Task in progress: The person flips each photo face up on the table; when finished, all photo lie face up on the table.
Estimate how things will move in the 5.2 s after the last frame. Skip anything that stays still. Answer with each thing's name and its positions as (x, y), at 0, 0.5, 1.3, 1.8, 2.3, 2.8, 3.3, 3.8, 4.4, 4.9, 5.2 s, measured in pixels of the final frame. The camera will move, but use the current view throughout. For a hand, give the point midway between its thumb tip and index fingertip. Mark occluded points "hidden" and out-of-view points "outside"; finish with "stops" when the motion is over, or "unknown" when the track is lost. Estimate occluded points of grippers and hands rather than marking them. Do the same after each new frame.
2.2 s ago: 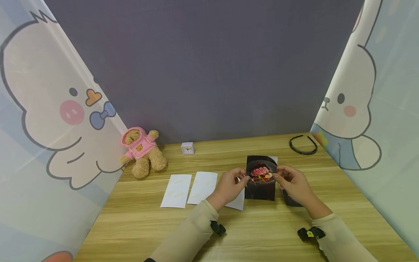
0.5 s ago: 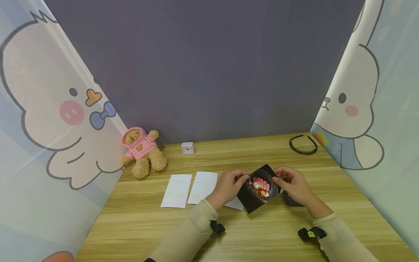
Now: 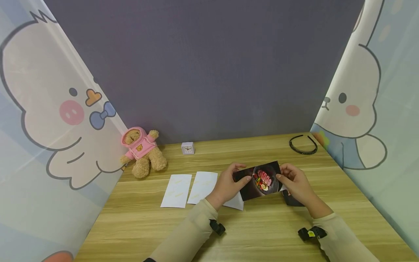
photo of a meat dish: (259, 181) (261, 171) (260, 174) (259, 175) (257, 172) (259, 166) (261, 164) stops

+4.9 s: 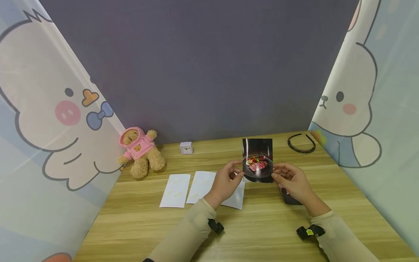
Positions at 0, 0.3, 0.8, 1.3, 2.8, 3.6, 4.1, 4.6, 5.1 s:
photo of a meat dish: (257, 161) (258, 162) (258, 163) (258, 164) (257, 178) (260, 183) (262, 185) stops
left hand: (245, 170) (245, 169) (245, 170) (245, 172) (247, 183) (251, 193) (253, 195) stops
right hand: (276, 174) (276, 173) (276, 171) (276, 170) (272, 178) (273, 182) (274, 184) (274, 186) (275, 188)

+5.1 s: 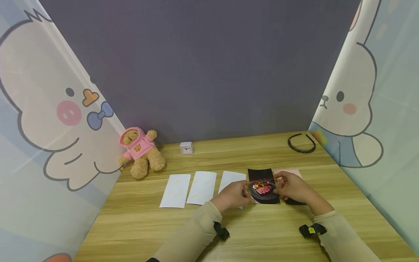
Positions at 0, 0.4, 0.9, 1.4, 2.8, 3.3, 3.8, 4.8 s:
sunset road photo: (232, 180) (232, 180) (232, 180) (232, 180) (232, 180) (227, 195) (227, 194) (230, 195)
left hand: (254, 196) (254, 195) (255, 191) (251, 189) (221, 199) (222, 202) (223, 203) (223, 207)
right hand: (275, 188) (276, 188) (274, 186) (267, 185) (243, 196) (241, 199) (241, 203) (241, 210)

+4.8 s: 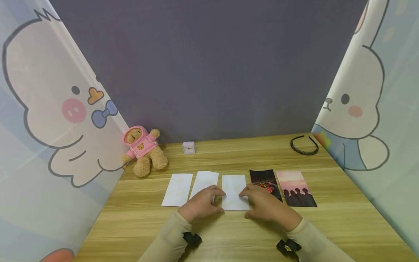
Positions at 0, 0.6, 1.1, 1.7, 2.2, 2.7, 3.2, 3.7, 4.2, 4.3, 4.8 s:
left hand: (224, 207) (224, 208) (224, 208) (226, 209) (223, 206) (222, 200) (222, 193) (223, 191) (223, 192) stops
right hand: (243, 211) (243, 211) (243, 211) (243, 208) (243, 203) (240, 205) (243, 199) (246, 193) (249, 191) stops

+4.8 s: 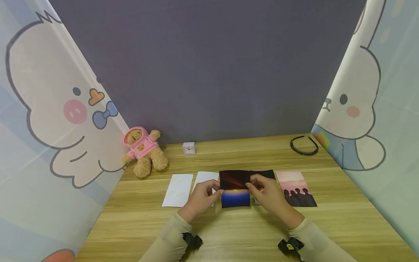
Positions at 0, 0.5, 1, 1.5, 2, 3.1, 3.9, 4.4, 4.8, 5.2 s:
sunset road photo: (234, 189) (233, 186) (232, 184) (232, 184) (235, 179) (236, 180) (235, 191) (234, 193) (234, 191) (233, 186)
left hand: (223, 195) (221, 191) (220, 188) (221, 188) (222, 191) (218, 187) stops
right hand: (248, 189) (246, 188) (245, 189) (245, 189) (248, 189) (251, 183) stops

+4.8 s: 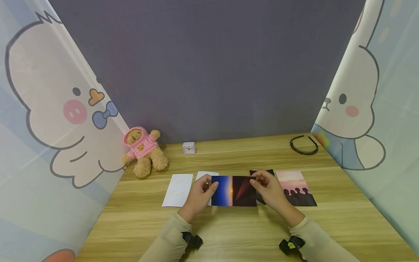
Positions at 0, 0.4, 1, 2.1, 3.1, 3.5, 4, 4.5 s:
sunset road photo: (234, 191) (233, 185) (231, 181) (231, 188) (234, 175) stops
right hand: (252, 183) (253, 181) (253, 182) (247, 191) (248, 190) (248, 188) stops

